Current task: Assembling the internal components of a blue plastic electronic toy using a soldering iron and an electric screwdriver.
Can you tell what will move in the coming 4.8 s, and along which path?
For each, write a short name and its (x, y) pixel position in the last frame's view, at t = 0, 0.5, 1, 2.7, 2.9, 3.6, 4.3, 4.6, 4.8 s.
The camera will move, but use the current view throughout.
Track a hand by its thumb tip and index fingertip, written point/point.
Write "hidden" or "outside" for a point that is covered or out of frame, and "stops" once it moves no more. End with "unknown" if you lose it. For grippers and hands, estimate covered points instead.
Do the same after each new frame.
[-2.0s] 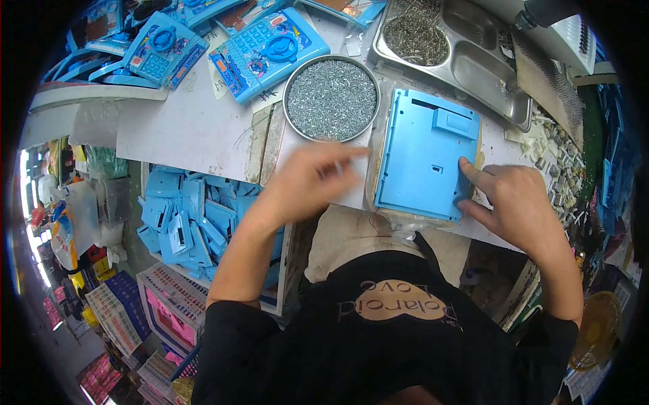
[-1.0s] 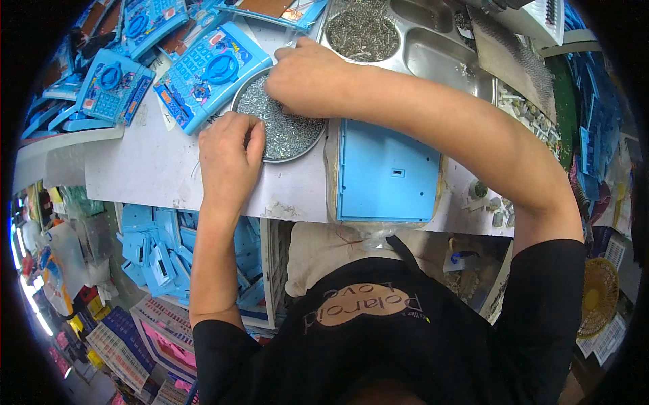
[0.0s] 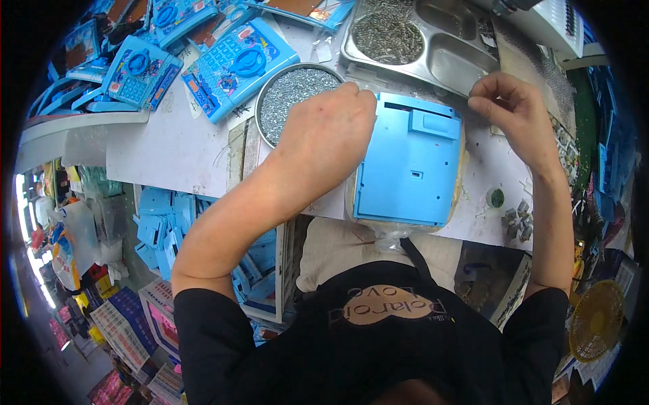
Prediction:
grey electric screwdriver: (517, 4) hidden hidden hidden (538, 56) (583, 247) (577, 242) (571, 259) (563, 277)
left hand: (370, 117)/(358, 117) (370, 115)/(355, 109) (377, 148)/(371, 143) (296, 96)/(288, 95) (285, 88)/(280, 88) (413, 203)/(413, 198) (422, 207)/(419, 203) (427, 221)/(426, 216) (409, 192)/(414, 186)
right hand: (472, 100)/(473, 97) (448, 108)/(454, 108) (483, 167)/(486, 159) unknown

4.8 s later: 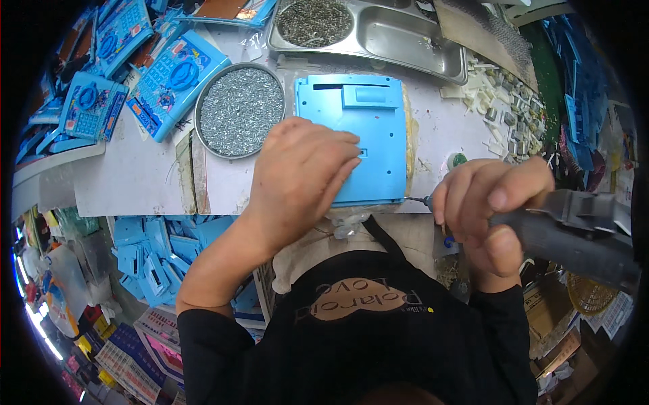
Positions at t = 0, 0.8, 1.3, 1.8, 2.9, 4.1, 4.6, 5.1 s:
grey electric screwdriver: (548, 233) (522, 250) (494, 247) (520, 155) (500, 39) outside outside (357, 6)
left hand: (354, 173)/(355, 166) (354, 174)/(354, 170) (354, 179)/(361, 164) (353, 179)/(362, 161) (362, 154)/(362, 143) (253, 125)/(246, 117) (267, 125)/(261, 123) (290, 136)/(283, 128)
right hand: (494, 246)/(501, 186) (416, 230)/(443, 213) (401, 232)/(423, 208) (416, 159)/(436, 136) (438, 33)/(434, 25) outside (267, 26)/(286, 26) (271, 64)/(281, 44)

